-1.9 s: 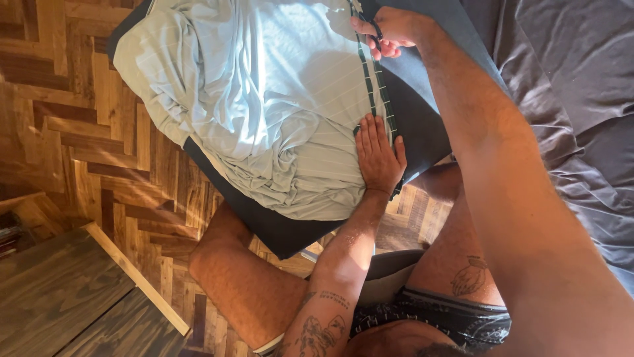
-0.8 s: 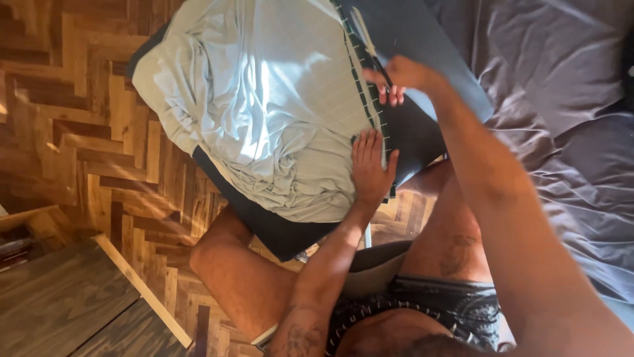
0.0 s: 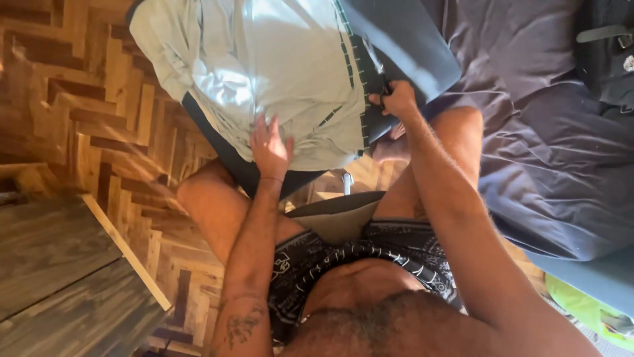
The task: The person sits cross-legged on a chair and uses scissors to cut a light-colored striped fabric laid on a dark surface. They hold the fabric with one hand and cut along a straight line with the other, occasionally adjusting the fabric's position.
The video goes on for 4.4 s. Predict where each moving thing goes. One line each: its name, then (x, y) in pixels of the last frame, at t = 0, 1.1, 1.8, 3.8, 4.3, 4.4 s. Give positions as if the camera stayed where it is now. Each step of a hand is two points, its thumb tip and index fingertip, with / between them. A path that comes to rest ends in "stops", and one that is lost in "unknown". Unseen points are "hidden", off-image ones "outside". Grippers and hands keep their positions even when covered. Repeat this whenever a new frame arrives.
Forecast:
black-handled scissors: (380, 73) (381, 89) (372, 106) (346, 124) (369, 86) (387, 68)
light striped fabric: (263, 71) (263, 71) (282, 91) (257, 77) (258, 60) (258, 56)
thin fabric strip: (342, 102) (92, 258) (171, 231) stops
left hand: (297, 138)/(279, 116) (73, 328)/(75, 331) (275, 153)/(270, 146) outside unknown
right hand: (373, 98)/(384, 96) (380, 110)/(389, 111) (382, 126)/(382, 121) (359, 127)/(365, 111) (365, 97)/(373, 93) (375, 93)/(381, 94)

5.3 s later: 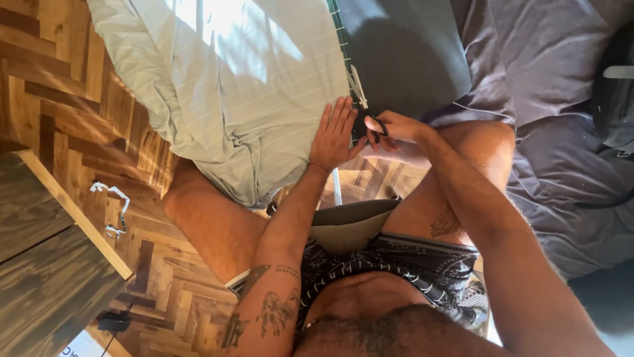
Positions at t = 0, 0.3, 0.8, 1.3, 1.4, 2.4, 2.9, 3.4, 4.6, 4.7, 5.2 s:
black-handled scissors: (364, 104) (362, 100) (362, 101) (367, 100) (365, 101) (372, 98) (359, 94) (360, 87) (357, 79) (358, 83) (357, 88)
left hand: (369, 135)/(357, 106) (368, 134)/(357, 106) (364, 135)/(357, 106) (363, 135)/(357, 106) (364, 135)/(357, 106) (365, 134)/(357, 111) (366, 134)/(357, 110) (364, 134)/(356, 111) (363, 134)/(356, 111) (362, 134)/(356, 112) (339, 52)/(339, 48)
right hand: (362, 119)/(373, 138) (361, 114)/(370, 136) (363, 114)/(370, 136) (366, 113)/(372, 139) (363, 118)/(372, 138) (372, 109)/(377, 134) (352, 106)/(362, 133) (353, 101)/(365, 126) (347, 94)/(363, 118) (347, 95)/(364, 120) (352, 101)/(368, 129)

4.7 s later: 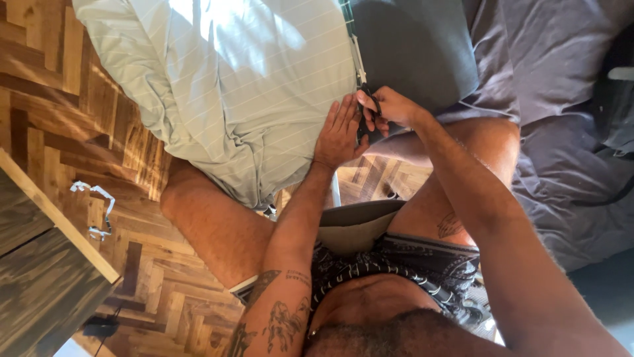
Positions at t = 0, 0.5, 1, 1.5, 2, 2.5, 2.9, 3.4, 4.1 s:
black-handled scissors: (363, 79) (362, 85) (362, 83) (361, 81) (360, 77) (359, 72) (358, 72) (359, 67) (356, 60)
left hand: (366, 133)/(360, 110) (342, 47)/(341, 42) (344, 43)/(343, 43) (343, 39)/(343, 38) (338, 44)/(342, 45) (339, 43)/(341, 43) (338, 44)/(343, 44) stops
right hand: (351, 93)/(367, 118) (357, 99)/(371, 128) (354, 98)/(370, 127) (354, 97)/(371, 125) (353, 93)/(370, 120) (352, 91)/(369, 115) (353, 87)/(370, 115) (352, 83)/(370, 108) (350, 76)/(369, 103)

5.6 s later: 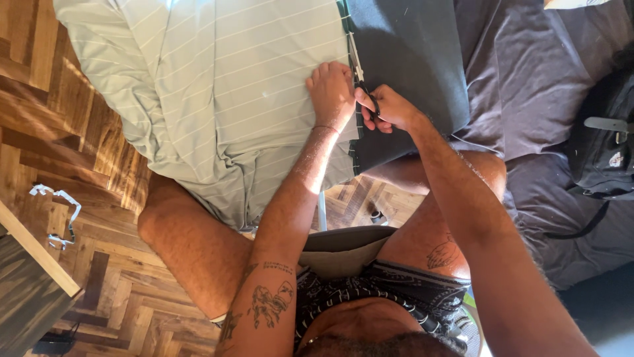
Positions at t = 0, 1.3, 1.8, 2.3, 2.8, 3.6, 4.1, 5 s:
black-handled scissors: (361, 75) (357, 61) (355, 54) (353, 49) (352, 41) (350, 29) (348, 23) (344, 7)
light striped fabric: (222, 89) (220, 86) (219, 84) (219, 83) (218, 83) (219, 78) (217, 75) (217, 72)
right hand: (353, 90)/(370, 119) (347, 81)/(362, 106) (343, 70)/(360, 99) (342, 64)/(359, 94) (343, 51)/(362, 87) (340, 40)/(359, 76) (335, 37)/(357, 69) (333, 17)/(355, 57)

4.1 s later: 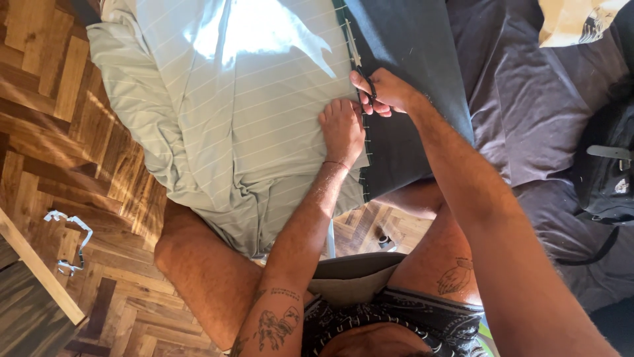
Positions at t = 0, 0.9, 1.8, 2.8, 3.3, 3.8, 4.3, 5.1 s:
black-handled scissors: (358, 62) (354, 49) (349, 33) (344, 18) (342, 11) outside outside outside
light striped fabric: (234, 109) (234, 107) (236, 91) (237, 87) stops
right hand: (346, 75)/(366, 103) (344, 58)/(364, 92) (337, 43)/(355, 75) (332, 33)/(349, 63) (330, 24)/(347, 55) (326, 13)/(344, 46) (323, 3)/(342, 38) outside/(341, 24)

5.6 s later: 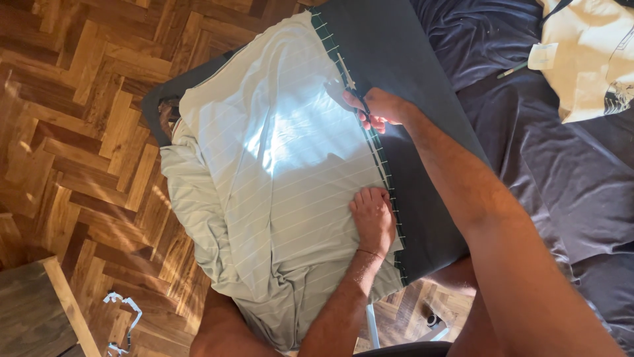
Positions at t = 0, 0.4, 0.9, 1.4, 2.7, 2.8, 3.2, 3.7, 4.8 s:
black-handled scissors: (352, 86) (350, 80) (347, 73) (344, 66) (333, 44) (333, 42) (327, 33) (324, 27) (397, 142)
thin fabric strip: hidden hidden hidden hidden (373, 143) (373, 143) (373, 143) (373, 143) (342, 145)
left hand: (389, 197)/(382, 200) (389, 195)/(381, 200) (388, 194)/(381, 200) (388, 194)/(381, 200) (384, 194)/(384, 199) (383, 193)/(383, 199) (382, 192)/(383, 199) (383, 193)/(383, 199) (356, 233)/(353, 232)
right hand: (345, 105)/(361, 122) (340, 95)/(362, 114) (340, 85)/(361, 107) (336, 78)/(358, 100) (323, 51)/(348, 78) (322, 47)/(347, 76) (316, 40)/(342, 67) (312, 32)/(338, 59) (389, 173)/(393, 174)

